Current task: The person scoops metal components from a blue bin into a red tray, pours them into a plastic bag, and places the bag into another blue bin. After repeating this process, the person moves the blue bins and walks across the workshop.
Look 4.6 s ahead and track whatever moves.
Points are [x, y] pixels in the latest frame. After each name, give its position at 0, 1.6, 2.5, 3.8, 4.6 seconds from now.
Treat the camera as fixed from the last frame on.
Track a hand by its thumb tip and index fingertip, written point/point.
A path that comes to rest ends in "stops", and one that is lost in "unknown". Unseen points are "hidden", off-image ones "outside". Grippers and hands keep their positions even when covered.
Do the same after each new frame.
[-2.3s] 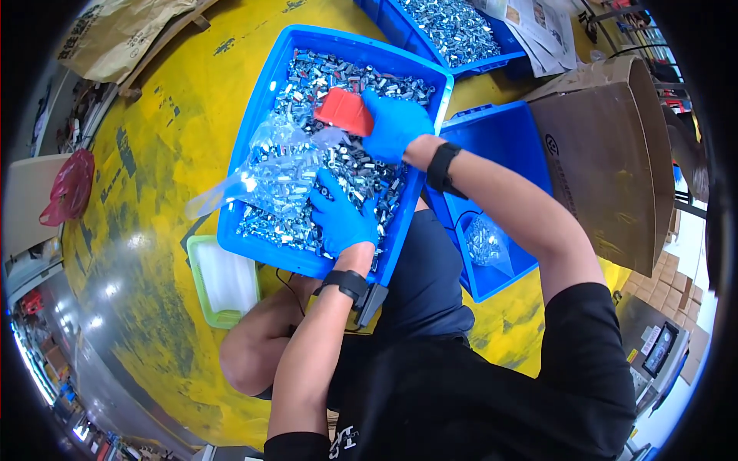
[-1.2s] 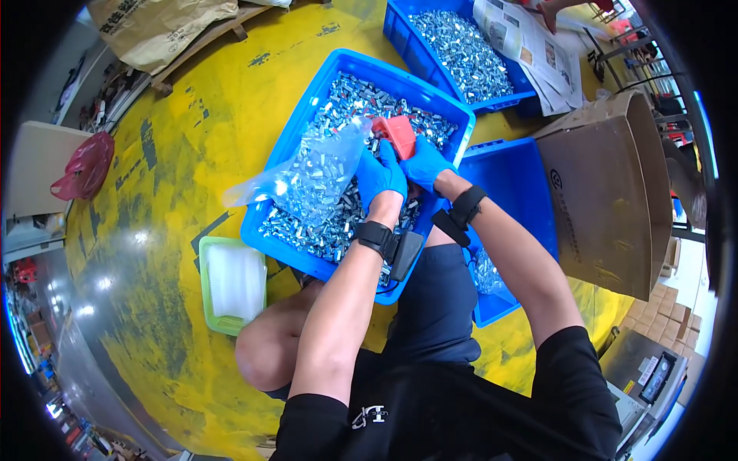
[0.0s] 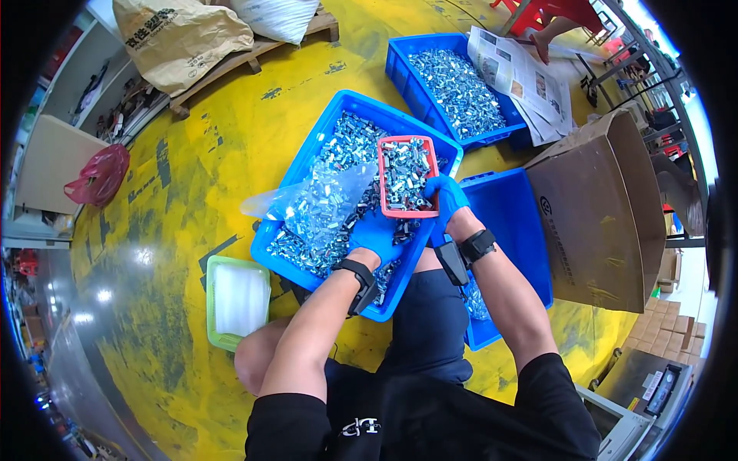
small red plastic tray: [408, 176] [401, 182] [388, 209] [336, 197] [418, 138]
clear plastic bag: [319, 204] [328, 201] [309, 220] [307, 210] [324, 199]
left hand: [400, 243]/[393, 216] [288, 224]/[289, 202] [305, 245]/[309, 238] [312, 239]/[310, 240] [301, 222]/[285, 225]
right hand: [424, 184]/[425, 184] [423, 195]/[418, 182] [426, 218]/[406, 196] [301, 174]/[315, 163] [438, 140]/[429, 131]

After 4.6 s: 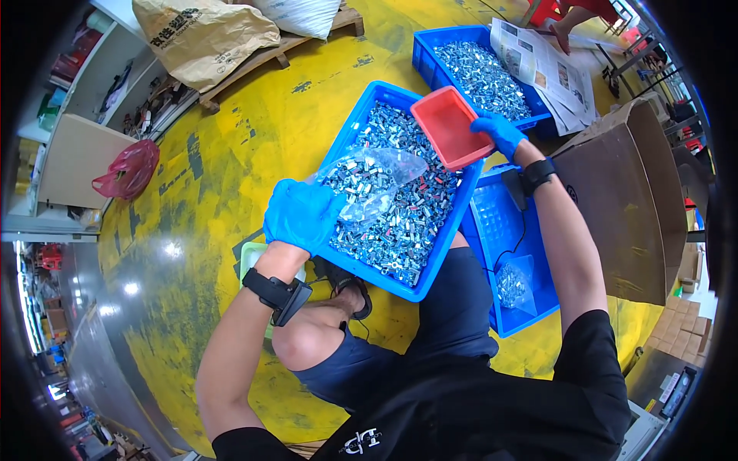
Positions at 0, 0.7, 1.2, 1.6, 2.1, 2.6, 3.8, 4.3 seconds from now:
small red plastic tray: [451, 127] [442, 150] [442, 150] [442, 150] [442, 150] [442, 150] [399, 134] [392, 134]
clear plastic bag: [364, 182] [358, 184] [370, 169] [580, 214] [506, 247] [510, 270] stops
left hand: [343, 204]/[326, 207] [304, 195]/[293, 203] [314, 143]/[316, 147] [539, 145]/[541, 131] [504, 246]/[496, 245] [534, 246]/[522, 243] [366, 201]/[328, 198] [371, 191]/[339, 188]
right hand: [470, 129]/[461, 120] [395, 159]/[409, 167] [419, 145]/[402, 133] [603, 220]/[588, 211] [512, 278]/[511, 279] [546, 243]/[550, 247] [418, 155]/[412, 123] [412, 157]/[408, 126]

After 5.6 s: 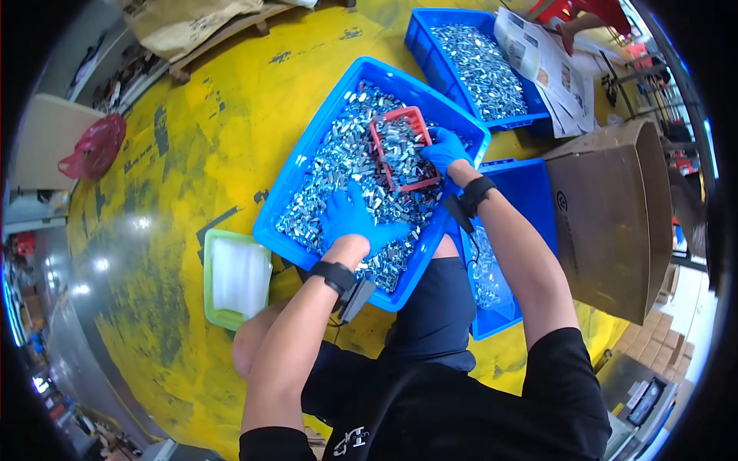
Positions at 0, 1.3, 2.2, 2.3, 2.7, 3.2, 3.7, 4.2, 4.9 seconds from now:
small red plastic tray: [405, 149] [385, 157] [399, 151] [397, 152] [406, 153] [405, 152] [394, 150] [430, 144] [439, 171]
clear plastic bag: hidden hidden hidden hidden hidden [245, 279] [147, 255] [289, 127] [348, 169]
left hand: [392, 216]/[344, 178] [387, 151]/[380, 145] [205, 247]/[213, 252] [232, 270]/[230, 274] [255, 263]/[248, 269] [238, 305]/[236, 303] [106, 236]/[104, 221] [249, 181]/[248, 172] [361, 221]/[354, 209]
right hand: [419, 151]/[421, 134] [401, 168]/[399, 149] [417, 156]/[414, 148] [415, 158]/[413, 149] [427, 163]/[424, 150] [426, 159]/[422, 148] [417, 157]/[413, 152] [455, 155]/[452, 161] [461, 186]/[456, 188]

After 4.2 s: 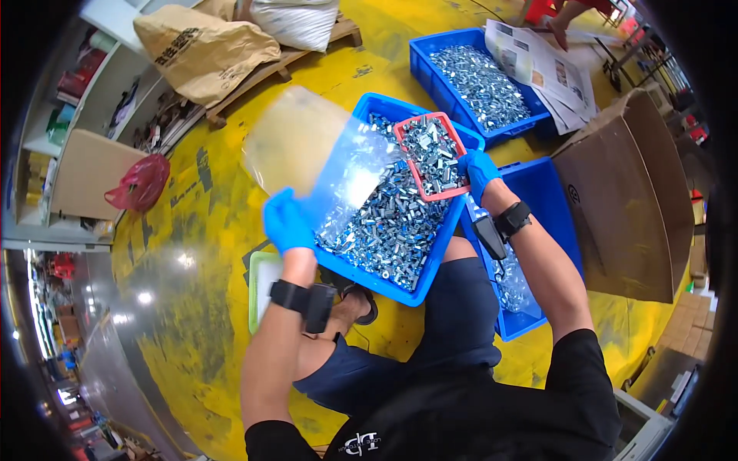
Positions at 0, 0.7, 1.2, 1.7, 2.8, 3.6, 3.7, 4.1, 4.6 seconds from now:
small red plastic tray: [432, 156] [440, 177] [453, 180] [432, 214] [413, 199] [349, 200] [350, 201] [356, 194] [396, 128]
clear plastic bag: [317, 156] [372, 189] [375, 199] [360, 185] [375, 170] [320, 212] [317, 214] [327, 212] [347, 195]
left hand: [289, 199]/[287, 193] [387, 232]/[381, 223] [363, 239]/[356, 236] [376, 214]/[364, 218] [377, 200]/[370, 213] [296, 205]/[303, 220] [291, 206]/[297, 221] stops
right hand: [459, 163]/[457, 169] [467, 189]/[462, 191] [480, 190]/[471, 191] [460, 216]/[455, 194] [394, 170]/[396, 169] [314, 176]/[325, 169] [319, 181]/[331, 173] [330, 193]/[356, 171] [416, 143]/[417, 110]

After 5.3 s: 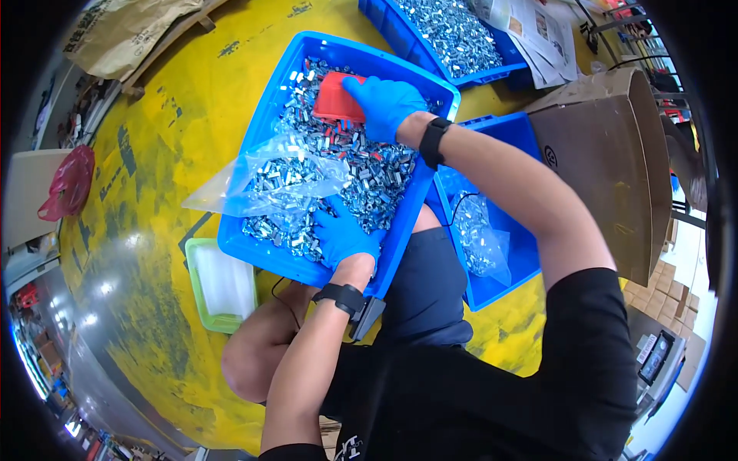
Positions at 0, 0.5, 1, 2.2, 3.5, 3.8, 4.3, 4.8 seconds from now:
small red plastic tray: [340, 98] [371, 120] [373, 128] [390, 126] [383, 142] [390, 154] [396, 148] [382, 133]
left hand: [378, 230]/[324, 199] [377, 190]/[326, 185] [375, 157]/[348, 153] [371, 240]/[374, 183] [377, 152]/[376, 141] [397, 115]/[394, 109] [407, 101]/[393, 95] [326, 129]/[320, 124]
right hand: [373, 116]/[358, 93] [398, 148]/[397, 120] [387, 158]/[401, 129] [412, 121]/[402, 115] [398, 139]/[388, 127] [395, 146]/[388, 134] [399, 140]/[391, 130] [400, 141]/[394, 136]

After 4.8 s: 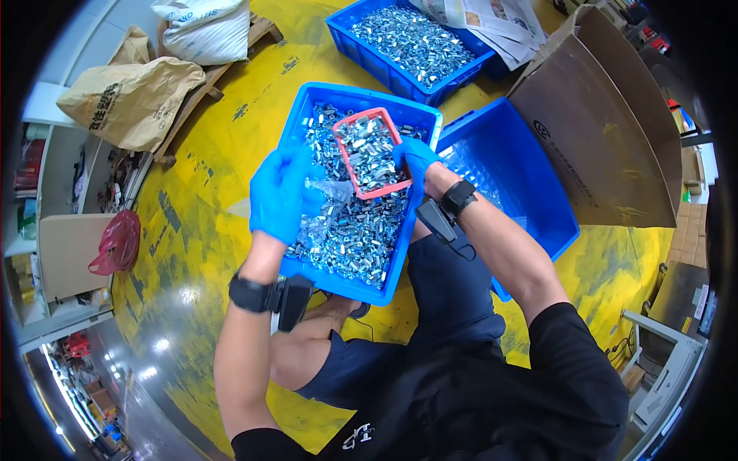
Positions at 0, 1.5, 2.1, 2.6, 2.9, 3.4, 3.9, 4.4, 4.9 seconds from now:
small red plastic tray: [371, 152] [345, 208] [298, 196] [314, 132] [371, 130] [380, 145] stops
clear plastic bag: [314, 207] [294, 220] [284, 218] [299, 199] [307, 196] [303, 204] [350, 155] [500, 147] [467, 178]
left hand: [307, 158]/[307, 157] [325, 265]/[326, 257] [312, 250]/[310, 247] [301, 239]/[298, 238] [283, 218]/[271, 224] [260, 226]/[249, 240] [221, 158]/[249, 157] [474, 120]/[474, 131] [456, 168]/[459, 173]
right hand: [390, 155]/[385, 152] [356, 188]/[358, 188] [264, 177]/[272, 161] [324, 121]/[310, 86] [382, 120]/[373, 96] [340, 177]/[358, 171] [391, 113]/[373, 106] [528, 149]/[520, 163] [482, 203]/[483, 211]

